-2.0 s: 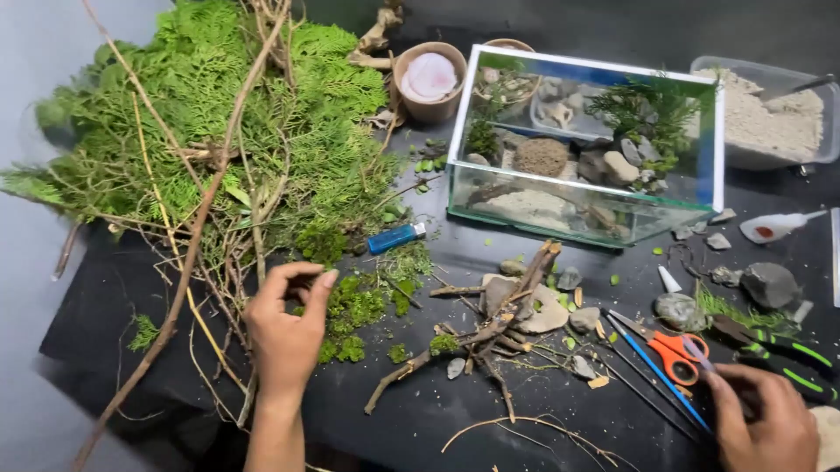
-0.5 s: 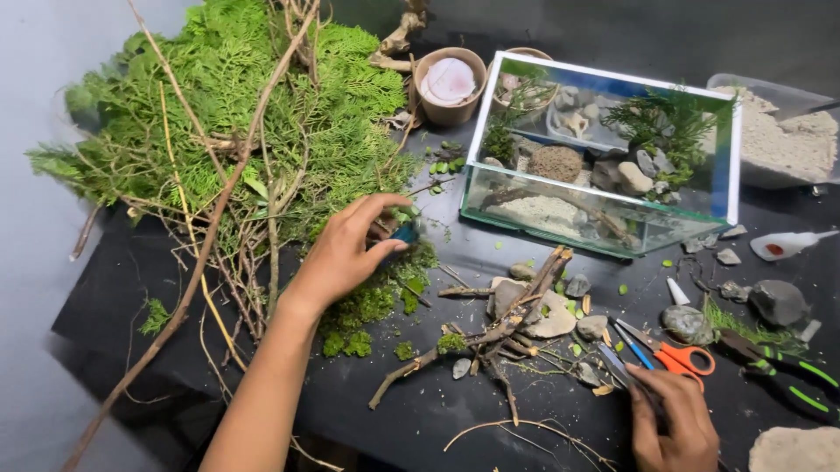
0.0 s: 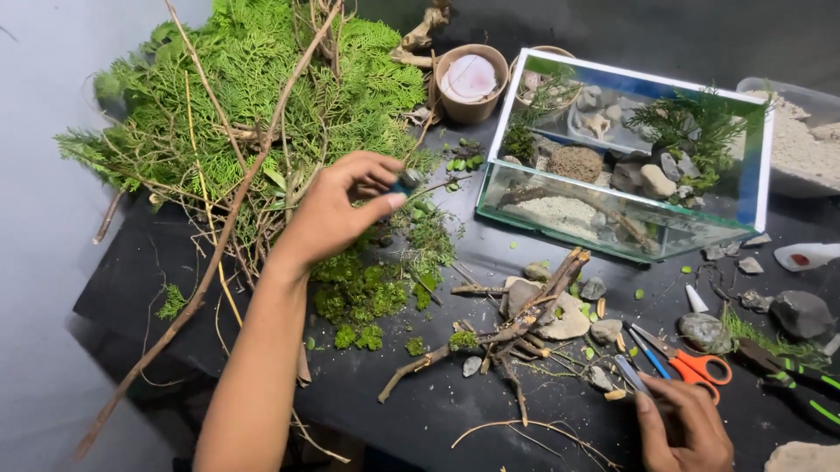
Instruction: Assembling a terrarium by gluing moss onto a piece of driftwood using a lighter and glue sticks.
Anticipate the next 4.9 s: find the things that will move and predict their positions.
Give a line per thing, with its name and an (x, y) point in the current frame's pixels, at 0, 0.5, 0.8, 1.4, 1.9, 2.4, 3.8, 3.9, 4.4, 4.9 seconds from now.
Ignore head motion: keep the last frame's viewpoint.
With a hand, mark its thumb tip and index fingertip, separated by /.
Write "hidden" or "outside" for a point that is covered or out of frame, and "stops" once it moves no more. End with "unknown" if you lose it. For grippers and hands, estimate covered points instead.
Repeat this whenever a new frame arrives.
blue lighter: (403, 185) (383, 259) (530, 402) (552, 339) (539, 333) (540, 330) (545, 332) (544, 332) (543, 329) (536, 327)
translucent glue stick: (634, 378) (673, 390) (701, 396) (679, 354) (650, 339) (642, 336) (624, 325) (626, 326) (625, 328) (618, 330)
left hand: (403, 204)/(403, 185) (368, 251)/(400, 264) (531, 375)/(539, 420) (544, 315)/(540, 356) (533, 309)/(534, 351) (534, 306)/(526, 343) (540, 308)/(533, 351) (536, 307)/(525, 345) (533, 306)/(519, 337) (528, 304)/(523, 338)
right hand: (640, 391)/(643, 373) (664, 431)/(665, 367) (695, 403)/(683, 379) (652, 354)/(658, 338) (627, 338)/(631, 325) (629, 336)/(627, 323) (621, 317)/(607, 325) (622, 319)/(609, 322) (617, 324)/(609, 317) (611, 327)/(606, 317)

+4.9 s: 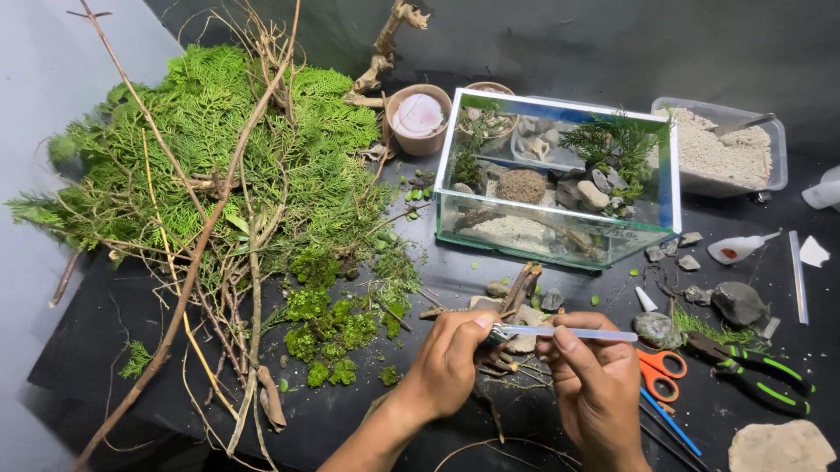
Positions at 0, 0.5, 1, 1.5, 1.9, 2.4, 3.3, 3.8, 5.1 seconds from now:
blue lighter: (492, 338) (488, 338) (483, 338) (479, 336) (477, 336) (473, 334) (454, 323) (458, 322) (460, 327)
translucent glue stick: (568, 333) (565, 335) (558, 333) (552, 328) (547, 326) (548, 326) (554, 338) (552, 341) (525, 340)
left hand: (481, 317)/(482, 351) (480, 314)/(481, 350) (474, 313)/(501, 346) (468, 311)/(498, 344) (467, 310)/(496, 345) (464, 310)/(486, 346) (472, 359)/(456, 323) (474, 356)/(464, 324) (475, 357)/(468, 328)
right hand: (561, 331)/(557, 321) (553, 338)/(560, 327) (545, 336)/(553, 328) (545, 326)/(545, 322) (539, 324)/(536, 324) (546, 320)/(536, 330) (533, 328)/(535, 336) (532, 334)/(535, 333) (530, 370)/(526, 351)

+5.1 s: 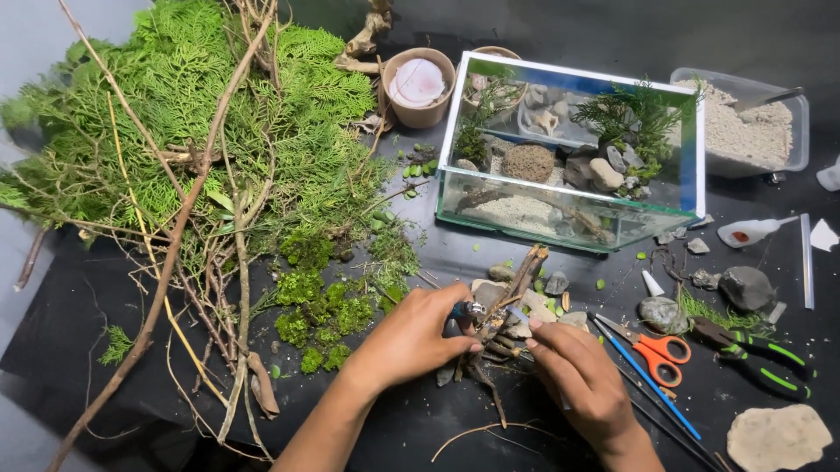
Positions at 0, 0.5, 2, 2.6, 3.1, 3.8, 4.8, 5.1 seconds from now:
blue lighter: (462, 316) (462, 316) (461, 317) (446, 255) (460, 256) stops
translucent glue stick: (532, 330) (526, 325) (567, 323) (634, 364) (640, 368) (650, 370) (639, 367) (639, 367)
small green moss clump: (390, 304) (390, 304) (390, 304) (390, 304) (390, 304) (390, 304) (390, 292) (405, 294)
left hand: (477, 347)/(471, 317) (476, 348)/(467, 318) (476, 350)/(460, 322) (446, 260)/(452, 251) (390, 284)/(393, 275) (367, 297)/(368, 287) (405, 302)/(376, 294) (409, 306)/(394, 294)
right hand: (536, 362)/(532, 342) (534, 374)/(526, 354) (549, 320)/(552, 306) (624, 359)/(623, 348) (640, 364)/(634, 367) (653, 368)/(644, 374) (639, 362)/(632, 363) (636, 362)/(630, 363)

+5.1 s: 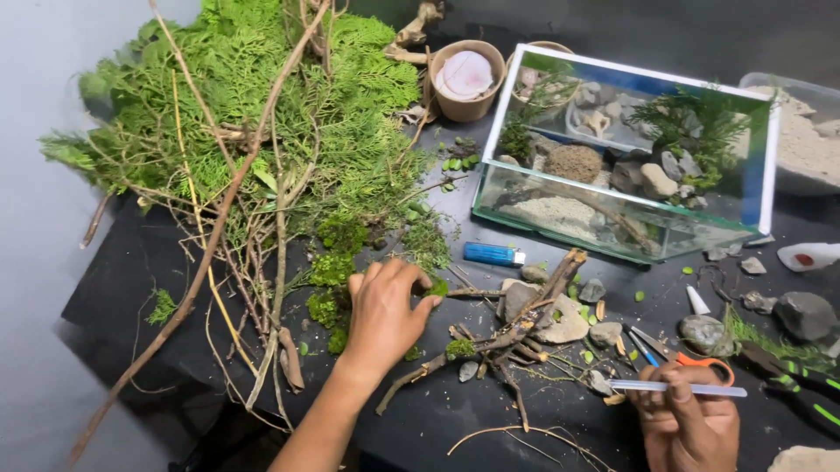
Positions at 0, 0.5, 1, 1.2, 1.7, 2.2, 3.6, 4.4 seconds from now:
translucent glue stick: (677, 388) (673, 386) (657, 386) (657, 386) (671, 379) (566, 349) (564, 344) (572, 339)
small green moss clump: (437, 287) (472, 291) (546, 319) (545, 319) (542, 319) stops
left hand: (440, 300)/(425, 286) (466, 302)/(466, 279) (540, 325)/(535, 314) (542, 322)/(535, 314) (534, 318)/(519, 312) (523, 334)/(515, 314) (529, 333)/(530, 321) (530, 334)/(531, 322)
right hand: (674, 382)/(667, 382) (668, 377)/(660, 380) (651, 380)/(644, 381) (652, 379)/(645, 382) (658, 384)/(646, 372) (554, 361)/(541, 334) (560, 352)/(543, 333) (573, 344)/(552, 324)

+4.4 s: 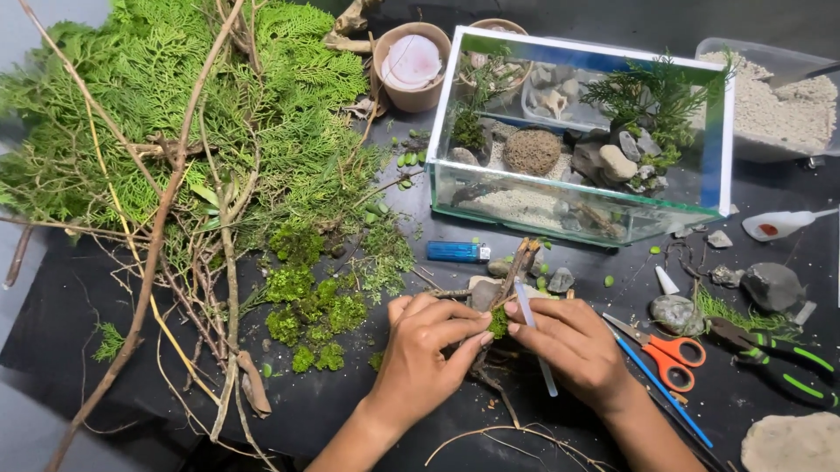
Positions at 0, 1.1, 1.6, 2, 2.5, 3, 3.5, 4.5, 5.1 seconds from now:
translucent glue stick: (535, 338) (556, 332) (558, 336) (548, 333) (533, 340) (529, 341) (576, 344) (615, 345) (639, 328)
small green moss clump: (499, 321) (499, 321) (506, 318) (498, 325) (495, 324) (493, 323) (500, 324) (498, 329) (535, 350)
branched driftwood piece: (492, 336) (492, 336) (492, 336) (492, 336) (492, 336) (492, 336) (492, 336) (488, 346) (525, 360)
left hand: (492, 338)/(493, 324) (464, 322)/(481, 302) (498, 335)/(493, 328) (506, 344)/(492, 307) (496, 336)/(495, 312) (494, 337)/(494, 315) (472, 342)/(475, 299) (462, 370)/(458, 342) (494, 387)/(515, 361)
right hand: (536, 345)/(515, 324) (533, 344)/(531, 324) (532, 344)/(532, 327) (523, 345)/(524, 323) (521, 351)/(510, 328) (514, 351)/(508, 330) (544, 347)/(550, 333) (569, 358)/(593, 334) (551, 356)/(638, 309)

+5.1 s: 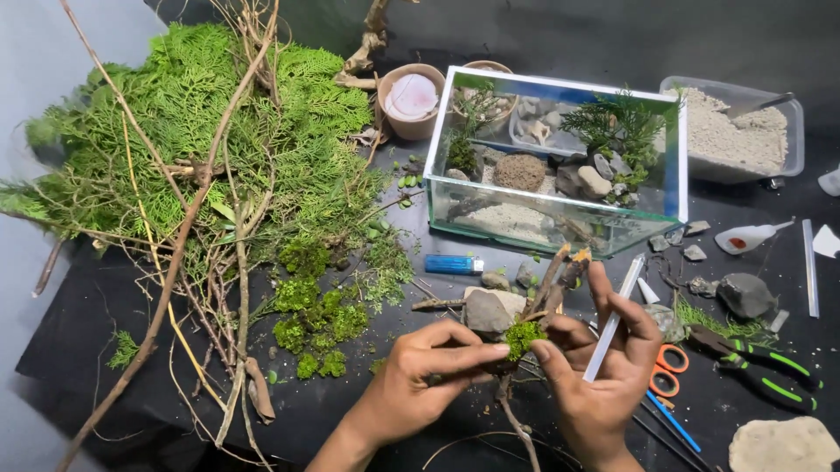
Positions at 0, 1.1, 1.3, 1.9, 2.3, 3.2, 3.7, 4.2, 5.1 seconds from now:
left hand: (487, 376)/(504, 348) (476, 364)/(507, 339) (475, 364)/(506, 339) (508, 376)/(500, 308) (532, 362)/(523, 325) (536, 356)/(527, 322) (532, 333)/(523, 320) (529, 336)/(521, 323) (500, 345)/(522, 310)
right hand: (538, 348)/(613, 302) (540, 343)/(606, 308) (547, 344)/(607, 307) (534, 345)/(601, 299) (538, 351)/(613, 298) (546, 352)/(598, 298) (567, 346)/(604, 300) (534, 358)/(596, 302) (547, 343)/(604, 290)

